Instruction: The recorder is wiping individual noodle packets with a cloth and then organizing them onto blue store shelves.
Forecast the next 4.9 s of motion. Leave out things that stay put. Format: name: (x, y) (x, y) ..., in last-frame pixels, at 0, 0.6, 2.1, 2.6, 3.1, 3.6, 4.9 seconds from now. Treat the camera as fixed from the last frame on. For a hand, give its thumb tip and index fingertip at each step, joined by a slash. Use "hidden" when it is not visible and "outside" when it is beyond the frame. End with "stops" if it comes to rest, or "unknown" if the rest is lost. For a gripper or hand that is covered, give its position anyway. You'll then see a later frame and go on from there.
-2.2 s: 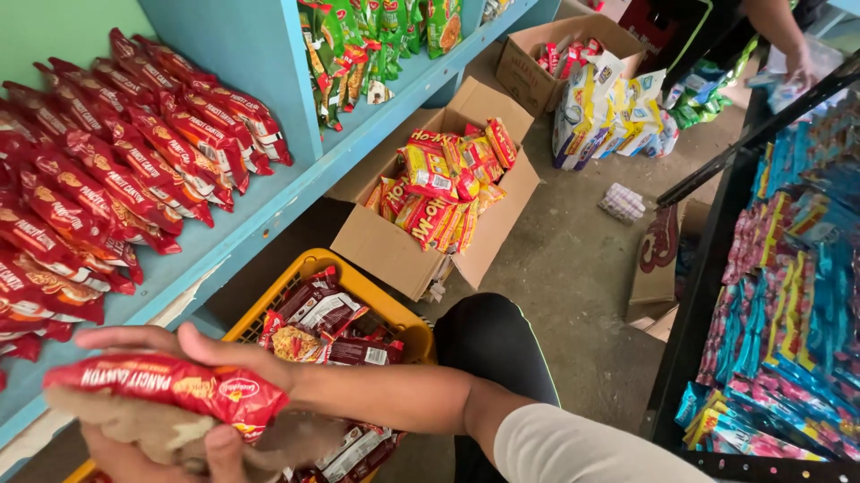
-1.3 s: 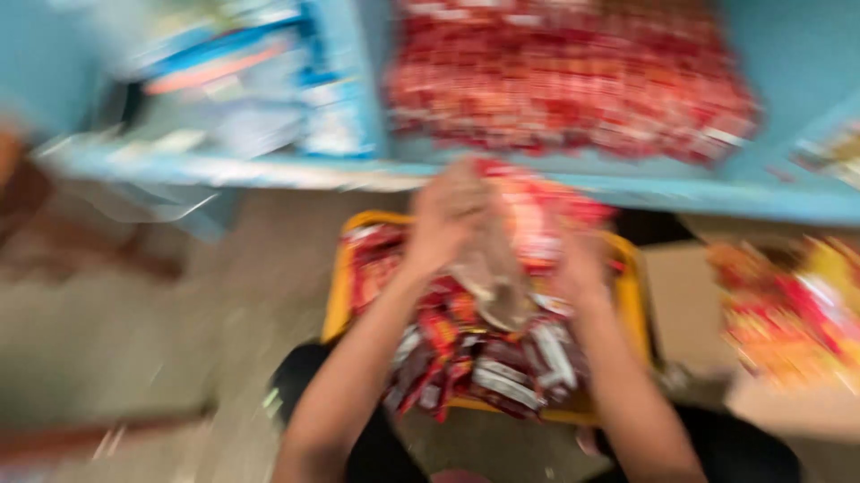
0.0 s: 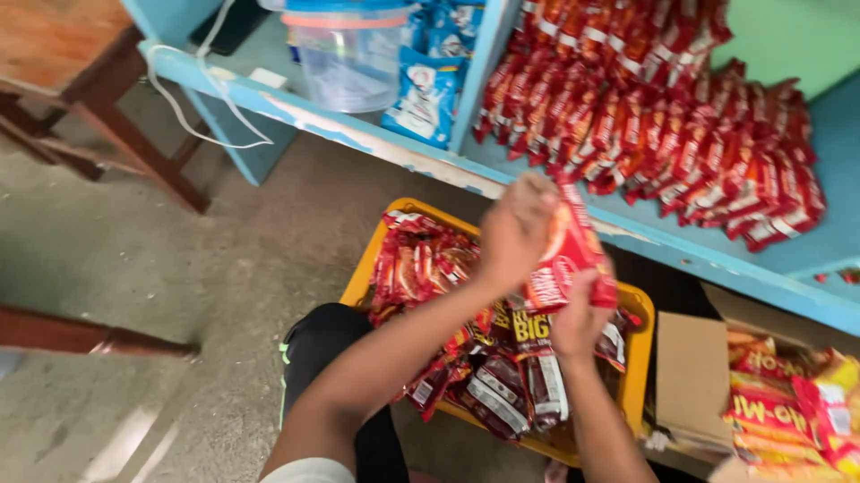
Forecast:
red and orange Pancit Canton noodle packet: (570, 252) (560, 266) (580, 212) (575, 236) (583, 250) (561, 260) (584, 244)
beige wiping cloth: (533, 201) (537, 204) (524, 253) (495, 261) (490, 263) (470, 233) (496, 283)
left hand: (556, 194)/(556, 202) (570, 200)/(553, 172) (597, 250)/(582, 193) (567, 232)/(546, 199) (581, 250)/(553, 211) (495, 153)/(503, 176) (583, 310)/(591, 272)
right hand: (590, 260)/(581, 249) (594, 255)/(560, 238) (622, 252)/(601, 248) (609, 261)/(593, 275) (611, 267)/(600, 281) (627, 246)/(604, 250) (634, 256)/(611, 240)

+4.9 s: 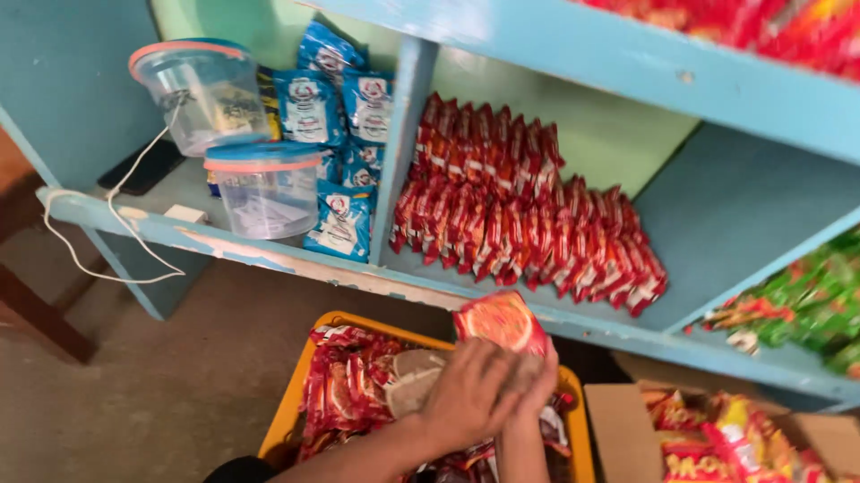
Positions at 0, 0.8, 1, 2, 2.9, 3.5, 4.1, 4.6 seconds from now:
red and orange Pancit Canton noodle packet: (504, 333) (530, 319) (528, 354) (520, 309) (525, 313) (508, 306) (553, 330) (557, 323)
beige wiping cloth: (437, 376) (495, 366) (516, 318) (548, 326) (557, 325) (510, 366) (528, 305) (505, 320)
left hand: (514, 391)/(515, 356) (568, 397)/(570, 350) (511, 332)/(519, 310) (523, 360)/(546, 323) (525, 378)/(554, 334) (517, 354)/(551, 324) (505, 340)/(543, 299) (507, 349)/(545, 309)
right hand: (545, 339)/(525, 327) (566, 316)/(534, 311) (562, 318)/(534, 308) (583, 314)/(552, 310) (579, 310)/(548, 304) (566, 313)/(553, 299) (608, 304)/(580, 297) (599, 306)/(573, 296)

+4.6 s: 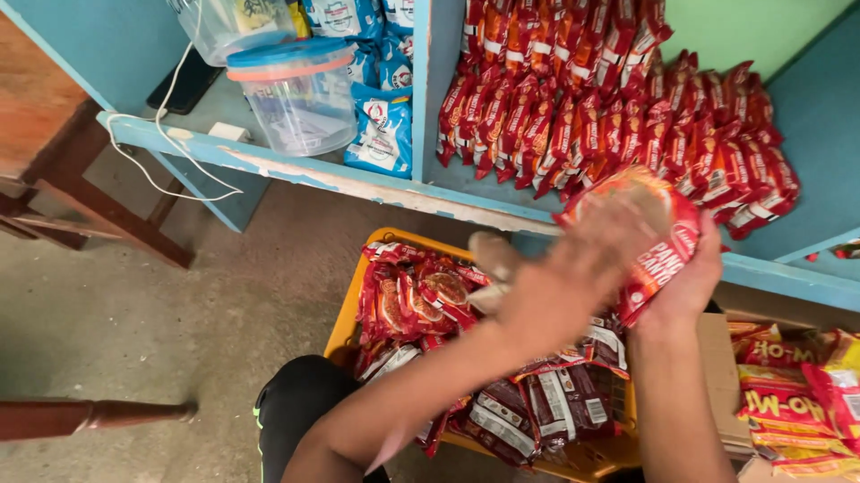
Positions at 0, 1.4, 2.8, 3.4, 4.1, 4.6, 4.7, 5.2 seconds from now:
red and orange Pancit Canton noodle packet: (648, 241) (626, 210) (586, 209) (594, 275) (575, 266) (633, 245) (633, 247) (532, 237)
beige wiping cloth: (578, 241) (642, 247) (599, 255) (577, 267) (535, 288) (549, 258) (532, 276) (475, 242)
left hand: (581, 275)/(632, 227) (591, 285)/(634, 243) (598, 249)/(616, 250) (587, 247)/(592, 201) (537, 200)/(540, 183) (568, 221)/(567, 191) (572, 241)/(569, 207) (521, 256)/(558, 217)
right hand: (709, 218)/(672, 206) (712, 226)/(687, 205) (697, 223)/(607, 199) (640, 253)/(584, 276) (637, 239)/(628, 267) (746, 219)/(694, 225) (751, 223)/(680, 214) (634, 209)/(558, 237)

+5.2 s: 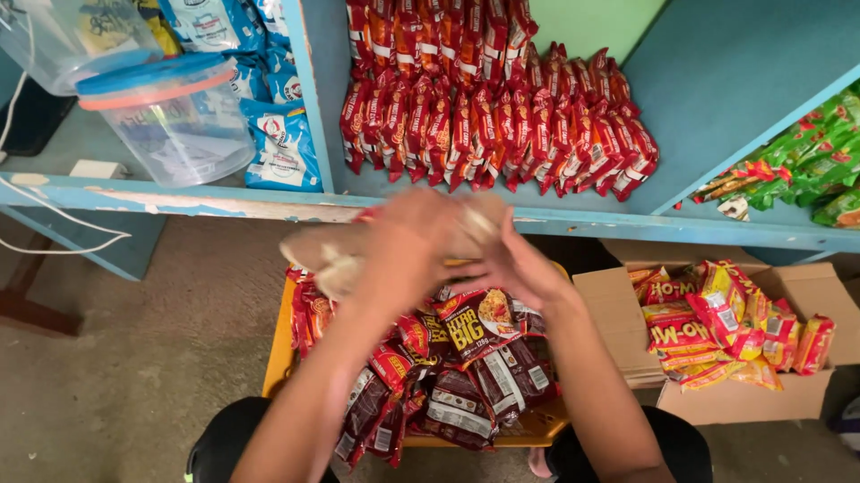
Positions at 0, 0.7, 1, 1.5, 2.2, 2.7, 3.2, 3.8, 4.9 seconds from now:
red and orange Pancit Canton noodle packet: (437, 235) (452, 184) (493, 249) (527, 243) (502, 219) (523, 197) (468, 236) (507, 239) (483, 260)
beige wiping cloth: (383, 248) (473, 222) (458, 273) (481, 231) (414, 253) (525, 273) (438, 277) (472, 268) (438, 235)
left hand: (430, 254)/(456, 212) (499, 234)/(458, 180) (455, 214)/(447, 163) (518, 243)/(464, 175) (458, 231)/(441, 200) (508, 286)/(526, 222) (435, 188)/(400, 131) (491, 226)/(455, 164) (463, 219)/(455, 168)
right hand: (520, 197)/(461, 231) (530, 210)/(491, 208) (526, 232)/(491, 256) (554, 213)/(526, 254) (580, 191)/(545, 186) (589, 203)/(510, 200) (498, 229)/(462, 229) (517, 251)/(497, 239) (492, 281)/(473, 209)

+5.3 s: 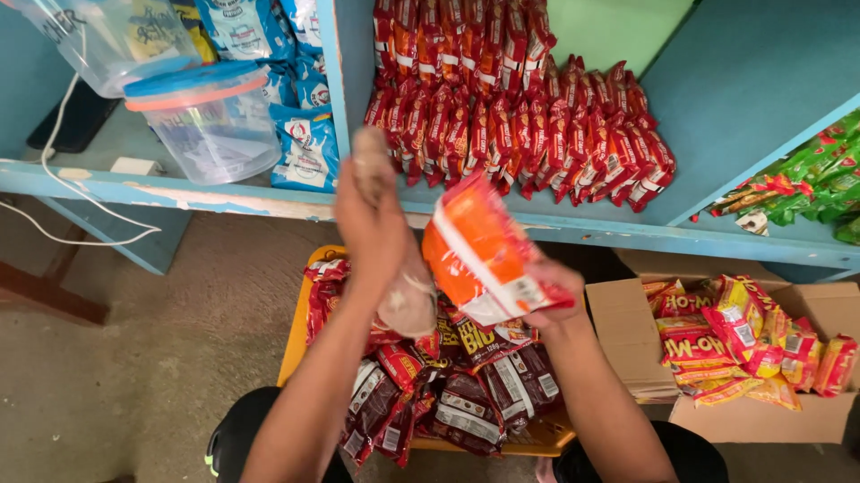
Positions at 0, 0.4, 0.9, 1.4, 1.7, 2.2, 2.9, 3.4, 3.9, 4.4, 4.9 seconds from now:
red and orange Pancit Canton noodle packet: (486, 252) (507, 236) (513, 231) (487, 213) (495, 197) (482, 227) (518, 209) (644, 88) (589, 30) (577, 44) (591, 35)
beige wiping cloth: (396, 248) (471, 224) (390, 250) (409, 258) (388, 247) (446, 285) (373, 260) (441, 379) stops
left hand: (396, 182)/(388, 154) (486, 234)/(462, 170) (414, 185)/(407, 188) (437, 204)/(424, 191) (391, 173)/(399, 165) (460, 202)/(430, 154) (343, 173)/(352, 197) (524, 178)/(503, 155) (535, 83)/outside (524, 84)/outside (478, 56)/outside
right hand: (531, 261)/(487, 220) (535, 242)/(503, 219) (604, 201)/(503, 186) (587, 212)/(513, 195) (535, 219)/(523, 199) (495, 246)/(481, 225) (536, 224)/(547, 206) (620, 123)/(662, 90) (562, 85)/(600, 2) (545, 83)/(604, 12) (542, 87)/(614, 12)

